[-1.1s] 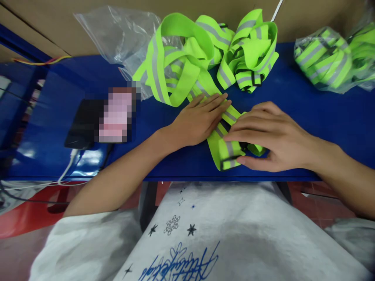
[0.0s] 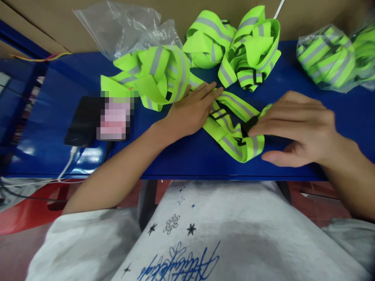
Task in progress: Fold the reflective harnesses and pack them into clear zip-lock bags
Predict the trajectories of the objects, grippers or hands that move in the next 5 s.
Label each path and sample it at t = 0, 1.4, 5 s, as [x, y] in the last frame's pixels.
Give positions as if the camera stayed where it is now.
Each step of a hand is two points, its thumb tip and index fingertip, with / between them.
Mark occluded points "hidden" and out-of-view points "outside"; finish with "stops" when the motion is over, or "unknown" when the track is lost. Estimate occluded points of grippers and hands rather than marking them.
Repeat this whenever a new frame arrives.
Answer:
neon green reflective harness with black buckle: [190, 98] [177, 100] hidden
left hand: [212, 107]/[224, 89] [229, 123]/[236, 107] unknown
right hand: [252, 158]/[248, 140] [238, 135]/[239, 89] unknown

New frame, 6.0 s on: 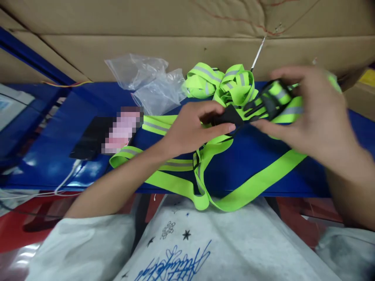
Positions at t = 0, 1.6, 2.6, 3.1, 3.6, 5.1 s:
neon green reflective harness with black buckle: [217, 144] [225, 130] [231, 122] [235, 121] [234, 110] [225, 105]
left hand: [237, 127]/[222, 122] outside [247, 84]/[249, 86] [240, 82]/[256, 79] [253, 38]/[246, 55] [246, 59]/[244, 71]
right hand: [259, 122]/[272, 73] [246, 39]/[230, 38] [264, 8]/[248, 54] unknown

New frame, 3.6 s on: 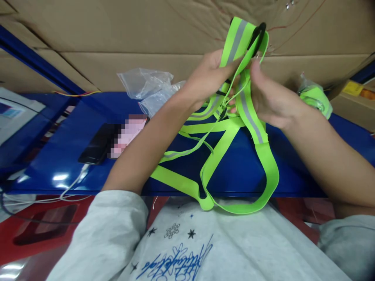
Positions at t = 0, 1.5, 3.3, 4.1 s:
neon green reflective harness with black buckle: [234, 117] [227, 113] [244, 114] [238, 109]
left hand: [248, 60]/[243, 73] [244, 78]/[242, 87] [264, 91]/[254, 91] [267, 47]/[242, 73]
right hand: [249, 56]/[236, 86] [260, 50]/[256, 67] [249, 71]/[246, 54] [258, 43]/[239, 59]

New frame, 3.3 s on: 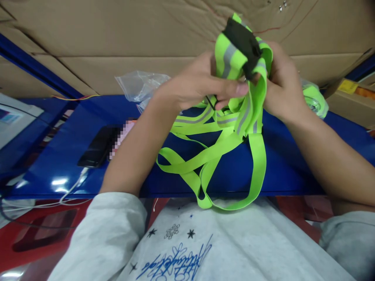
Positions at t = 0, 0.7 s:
left hand: [258, 91]/[249, 91] [261, 47]/[238, 73]
right hand: [244, 71]/[242, 55] [251, 44]/[234, 59]

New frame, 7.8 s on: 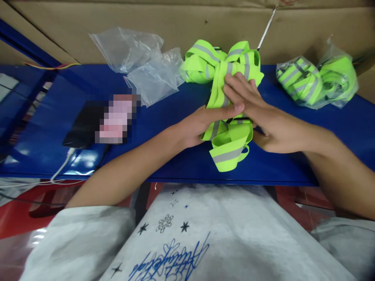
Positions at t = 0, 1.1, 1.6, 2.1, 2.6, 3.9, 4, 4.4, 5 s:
neon green reflective harness with black buckle: [227, 121] [232, 110] [244, 100] [239, 112] [239, 111] [244, 116] [244, 115] [243, 118] [268, 90]
left hand: [254, 101]/[255, 105] [247, 112]/[242, 105] [243, 137]/[247, 105] [235, 137]/[242, 99] [237, 134]/[243, 97] [241, 135]/[240, 101] [239, 135]/[240, 101] [244, 134]/[247, 93] [151, 61]/[133, 50]
right hand: [241, 131]/[224, 85] [240, 123]/[214, 96] [250, 102]/[263, 31] [254, 84]/[237, 85] [261, 90]/[242, 88] [238, 136]/[244, 96] [238, 135]/[245, 95] [236, 136]/[244, 99] [257, 109]/[289, 66]

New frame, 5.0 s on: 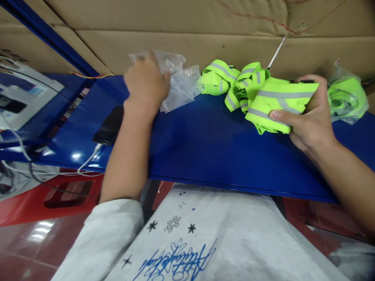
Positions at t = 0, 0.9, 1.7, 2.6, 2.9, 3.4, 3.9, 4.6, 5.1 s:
neon green reflective harness with black buckle: [278, 105] [323, 82] [258, 136] [241, 151] [312, 99] [296, 102] [291, 107] [283, 107] [262, 120]
clear zip-lock bag with red seal: [178, 87] [229, 92] [226, 134] [225, 126] [234, 132] [226, 131] [221, 130] [221, 130] [218, 127]
left hand: [176, 76]/[163, 67] [244, 138]/[268, 134] [222, 122]/[224, 115] [213, 118]/[228, 115] [223, 136]/[231, 113] [246, 157]/[257, 114] [243, 162]/[252, 120] [248, 149]/[250, 105] [243, 146]/[252, 100]
right hand: [267, 121]/[298, 86] [301, 105]/[358, 61] [257, 149]/[259, 111] [248, 161]/[238, 130] [312, 119]/[300, 90] [297, 119]/[296, 102] [292, 121]/[286, 85] [280, 121]/[282, 98] [257, 125]/[267, 104]

